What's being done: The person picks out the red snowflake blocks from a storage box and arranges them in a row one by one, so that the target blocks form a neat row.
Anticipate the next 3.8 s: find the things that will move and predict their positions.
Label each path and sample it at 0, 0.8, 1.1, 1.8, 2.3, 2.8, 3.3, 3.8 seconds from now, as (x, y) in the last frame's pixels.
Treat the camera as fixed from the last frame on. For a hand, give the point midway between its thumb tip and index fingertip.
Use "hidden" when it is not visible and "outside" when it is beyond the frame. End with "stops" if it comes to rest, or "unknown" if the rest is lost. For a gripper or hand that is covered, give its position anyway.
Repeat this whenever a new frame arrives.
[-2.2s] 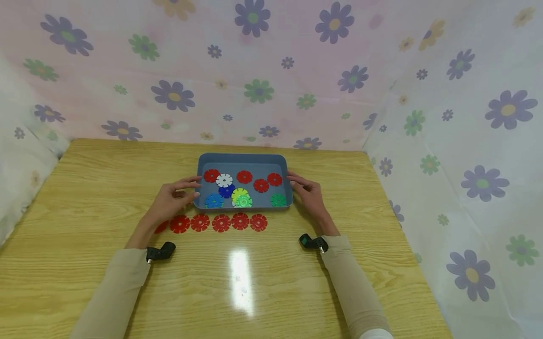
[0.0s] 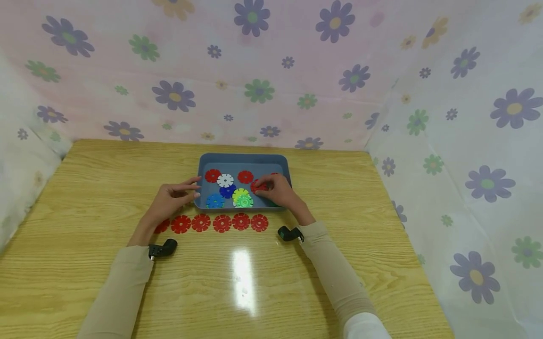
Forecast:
red snowflake block: (257, 187) (255, 183) (258, 181) (272, 214) (277, 223) stops
right hand: (260, 191) (258, 183) (262, 185) (280, 215) (281, 222) stops

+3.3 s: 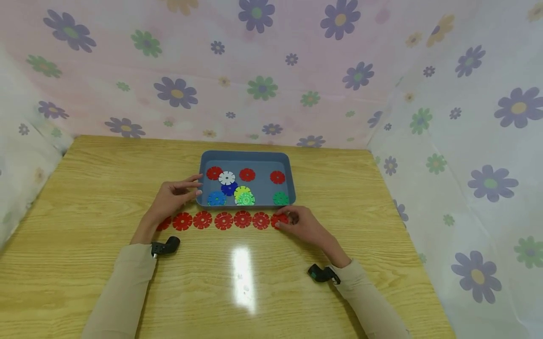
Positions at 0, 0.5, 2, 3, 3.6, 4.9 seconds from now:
right hand: (280, 222) (280, 222) (290, 212) (283, 177) (285, 178) (280, 184)

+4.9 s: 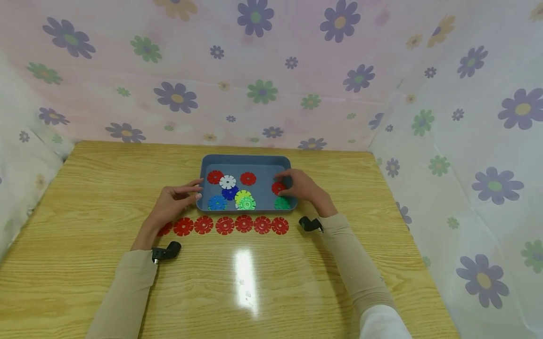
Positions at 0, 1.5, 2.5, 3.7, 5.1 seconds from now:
red snowflake block: (279, 188) (280, 185) (283, 179) (299, 211) (301, 224)
right hand: (282, 187) (282, 185) (287, 179) (304, 211) (301, 225)

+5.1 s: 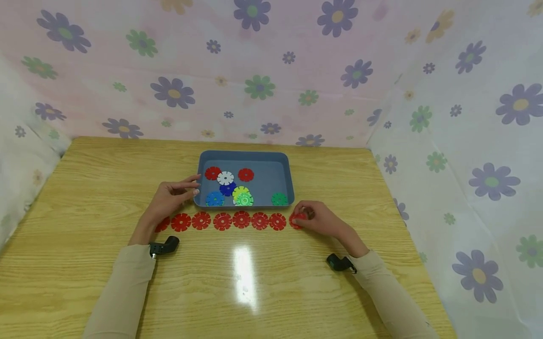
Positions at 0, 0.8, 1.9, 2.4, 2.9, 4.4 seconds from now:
right hand: (298, 221) (302, 220) (300, 218) (301, 199) (285, 184) (248, 173)

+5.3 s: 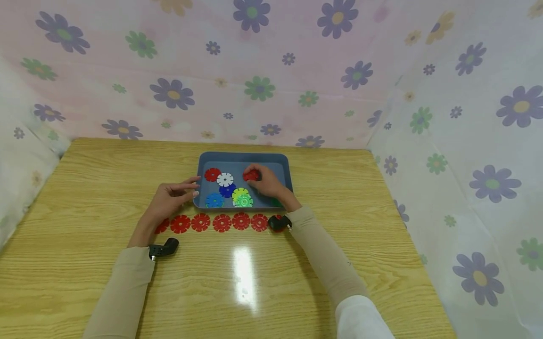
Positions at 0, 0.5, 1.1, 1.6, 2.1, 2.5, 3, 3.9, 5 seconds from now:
red snowflake block: (251, 176) (250, 176) (252, 171) (270, 166) (293, 183) (303, 192) (305, 205) (314, 212) (315, 220)
right hand: (250, 179) (250, 176) (254, 168) (273, 166) (296, 185) (306, 195) (310, 206) (315, 215) (317, 225)

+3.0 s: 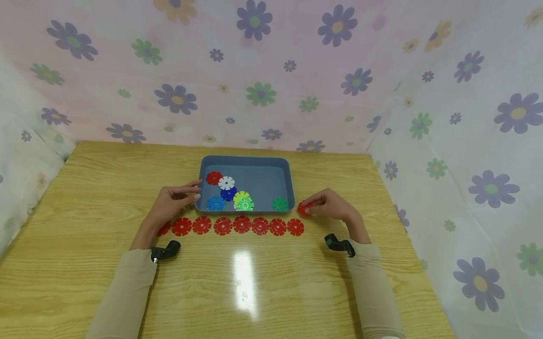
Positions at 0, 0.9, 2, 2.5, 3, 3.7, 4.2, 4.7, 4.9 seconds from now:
red snowflake block: (305, 209) (314, 216) (316, 225) (315, 227) stops
right hand: (310, 210) (316, 219) (317, 229) (319, 227) (320, 228) (319, 228) (319, 229) (321, 227) (320, 223)

